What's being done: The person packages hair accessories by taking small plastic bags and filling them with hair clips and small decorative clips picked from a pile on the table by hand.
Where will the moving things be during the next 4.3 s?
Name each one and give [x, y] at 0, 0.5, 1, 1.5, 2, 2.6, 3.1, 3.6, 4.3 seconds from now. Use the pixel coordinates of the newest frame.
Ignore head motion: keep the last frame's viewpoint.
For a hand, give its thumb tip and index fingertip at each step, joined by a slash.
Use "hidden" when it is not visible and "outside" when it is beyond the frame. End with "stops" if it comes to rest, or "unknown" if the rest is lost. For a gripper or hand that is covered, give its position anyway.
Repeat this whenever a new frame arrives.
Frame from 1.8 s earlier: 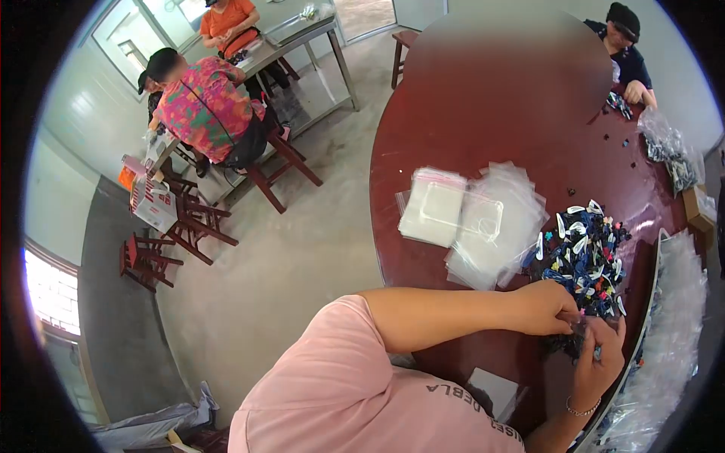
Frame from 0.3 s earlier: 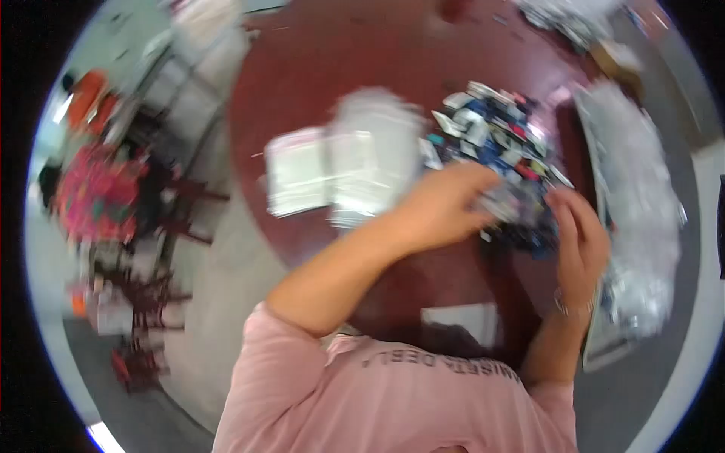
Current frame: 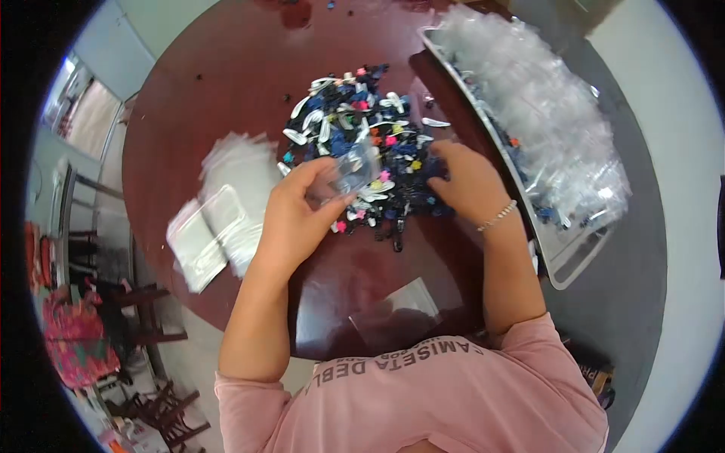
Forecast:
small clear plastic bag: [349, 172] [350, 172] [349, 179] [353, 180] [362, 188] [353, 183] [354, 189] [357, 186] [361, 185]
left hand: [348, 199]/[335, 166] [351, 202]/[342, 171] [351, 205]/[343, 169] [355, 209]/[344, 173] [365, 217]/[354, 180] [358, 210]/[348, 177] [361, 213]/[353, 179] [360, 213]/[353, 180] [366, 212]/[355, 180]
right hand: [438, 174]/[439, 143] [401, 194]/[405, 155] [410, 179]/[413, 163] [418, 147]/[409, 152] [426, 134]/[405, 137] [420, 150]/[419, 156] [443, 127]/[430, 133] [411, 158]/[419, 155] [434, 134]/[429, 137]

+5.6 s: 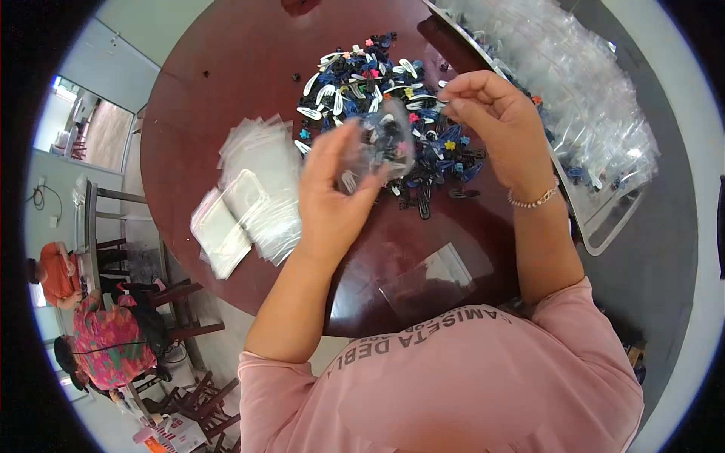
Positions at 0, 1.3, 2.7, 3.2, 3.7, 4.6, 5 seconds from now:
small clear plastic bag: [379, 145] [382, 149] [400, 159] [415, 172] [521, 134] hidden hidden
left hand: [376, 172]/[354, 125] [374, 173]/[358, 126] [386, 184]/[379, 136] [394, 195]/[394, 145] [410, 201]/[396, 135] [385, 175]/[379, 151] [400, 192]/[397, 176]
right hand: [459, 100]/[449, 88] [460, 187]/[470, 176] [473, 166]/[472, 153] [453, 156]/[455, 141] [562, 129]/[558, 126] [515, 164]/[519, 145] [440, 272]/[427, 250]

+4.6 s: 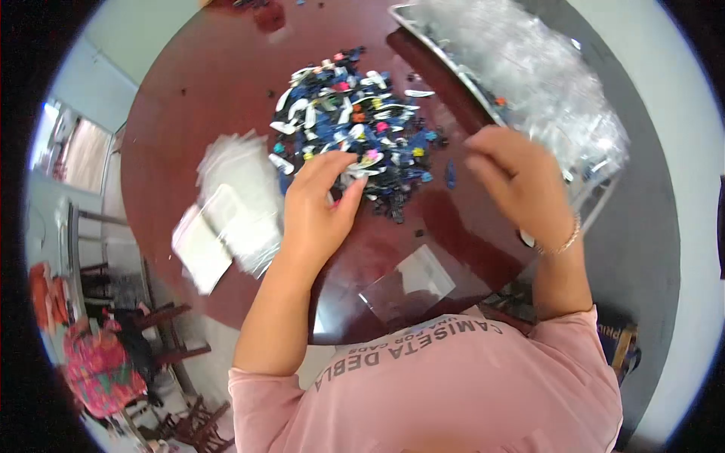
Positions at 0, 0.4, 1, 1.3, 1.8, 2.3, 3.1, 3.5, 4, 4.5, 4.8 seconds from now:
small clear plastic bag: [408, 284] [401, 279] [370, 170] [367, 176] [362, 193] [382, 183] [364, 180] [370, 198] [369, 203] [371, 182] [364, 190]
left hand: [357, 181]/[350, 159] [372, 196]/[369, 181] [356, 183]/[355, 186] [354, 177]/[355, 178] [353, 184]/[351, 189] [373, 204]/[366, 195] [363, 189]/[363, 187] [366, 195]/[367, 193] [375, 200]/[369, 185] [368, 198]/[357, 133] [357, 200]/[362, 143]
right hand: [481, 160]/[483, 141] [418, 273]/[403, 251] [439, 210]/[439, 187] [426, 223]/[426, 212] [371, 172]/[360, 147] [383, 171]/[380, 167] [377, 175]/[369, 149] [379, 180]/[377, 174] [380, 181]/[373, 175] [381, 172]/[367, 172] [362, 215]/[353, 201]

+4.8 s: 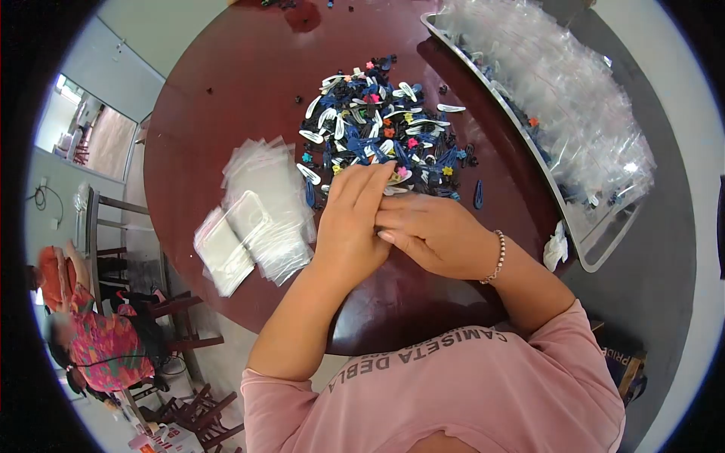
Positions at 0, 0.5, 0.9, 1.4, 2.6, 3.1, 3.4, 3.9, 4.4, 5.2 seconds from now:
small clear plastic bag: [391, 210] [378, 202] [373, 189] [376, 191] [384, 193] [382, 195] [390, 201] [379, 190] [383, 193] [386, 197]
yellow flower clip: [447, 171] [447, 171] [447, 171] [447, 171] [433, 170] [453, 207] [431, 186] [375, 210] stops
light blue flower clip: [454, 201] [454, 201] [454, 201] [454, 201] [454, 201] [437, 191] [425, 184] [381, 201] [384, 204] [386, 206]
left hand: [384, 219]/[392, 165] [396, 211]/[388, 177] [397, 205]/[385, 175] [393, 205]/[386, 176] [403, 217]/[398, 182] [399, 217]/[396, 184] [403, 221]/[400, 183] [401, 213]/[393, 178] [400, 215]/[395, 180] [403, 217]/[399, 183]
right hand: [388, 238]/[380, 223] [450, 165]/[449, 141] [480, 159]/[479, 149] [447, 185]/[441, 172] [443, 169]/[439, 160] [456, 204]/[455, 199] [434, 197]/[434, 185] [457, 164]/[454, 150] [444, 168]/[443, 162] [451, 175]/[449, 163]

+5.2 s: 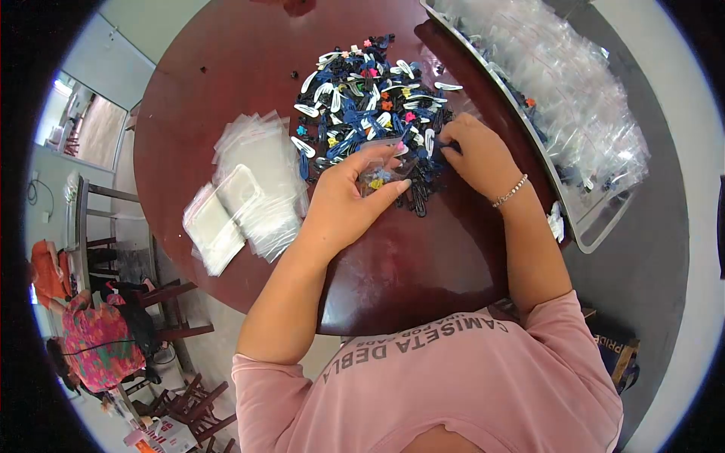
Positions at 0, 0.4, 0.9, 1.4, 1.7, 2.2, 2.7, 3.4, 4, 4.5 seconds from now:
small clear plastic bag: [384, 166] [385, 167] [387, 162] [419, 138] [427, 139] [520, 109] [566, 153] hidden hidden hidden
yellow flower clip: [376, 183] [377, 184] [381, 188] [406, 169] [413, 169] [493, 106] [549, 147] hidden hidden hidden
light blue flower clip: [384, 176] [383, 176] [387, 182] [416, 163] [424, 166] [504, 108] [554, 154] hidden hidden hidden
dark blue snap hair clip: hidden [452, 107] [441, 134] [428, 163] [442, 168] [518, 119] [559, 168] hidden hidden hidden
left hand: [401, 188]/[397, 153] [402, 190]/[397, 153] [405, 197]/[405, 157] [398, 180]/[408, 157] [394, 176]/[409, 171] stops
right hand: [448, 149]/[446, 138] [450, 120]/[447, 112] [424, 150]/[418, 132] [444, 127]/[440, 124] [453, 121]/[450, 120] [532, 112]/[531, 111] [583, 138]/[586, 137] [435, 192]/[432, 182] [309, 186]/[302, 174] [295, 180]/[291, 177]

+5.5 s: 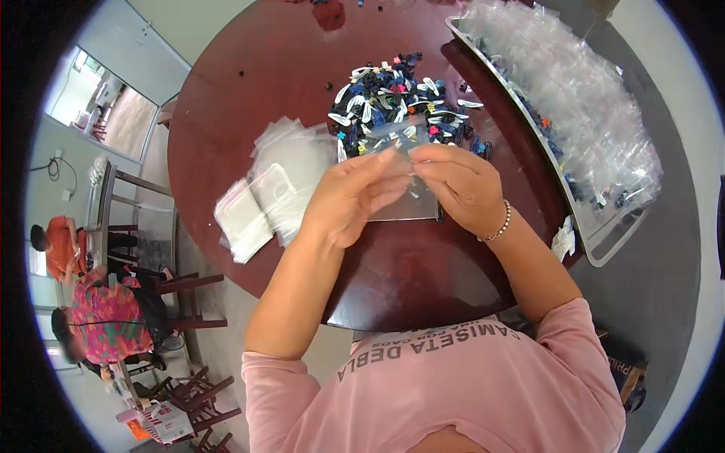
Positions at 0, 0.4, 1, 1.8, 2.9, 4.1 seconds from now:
small clear plastic bag: [402, 170] [417, 164] [417, 180] [423, 196] [426, 197] [378, 140]
left hand: [381, 155]/[389, 152] [411, 162]/[417, 165] [416, 185]/[416, 182] [421, 197]/[422, 196] [412, 208]/[428, 156] [395, 164]/[388, 147]
right hand: [428, 174]/[421, 166] [471, 150]/[449, 137] [432, 172]/[422, 148] [434, 183]/[434, 176] [426, 225]/[412, 205] [444, 139]/[435, 116]

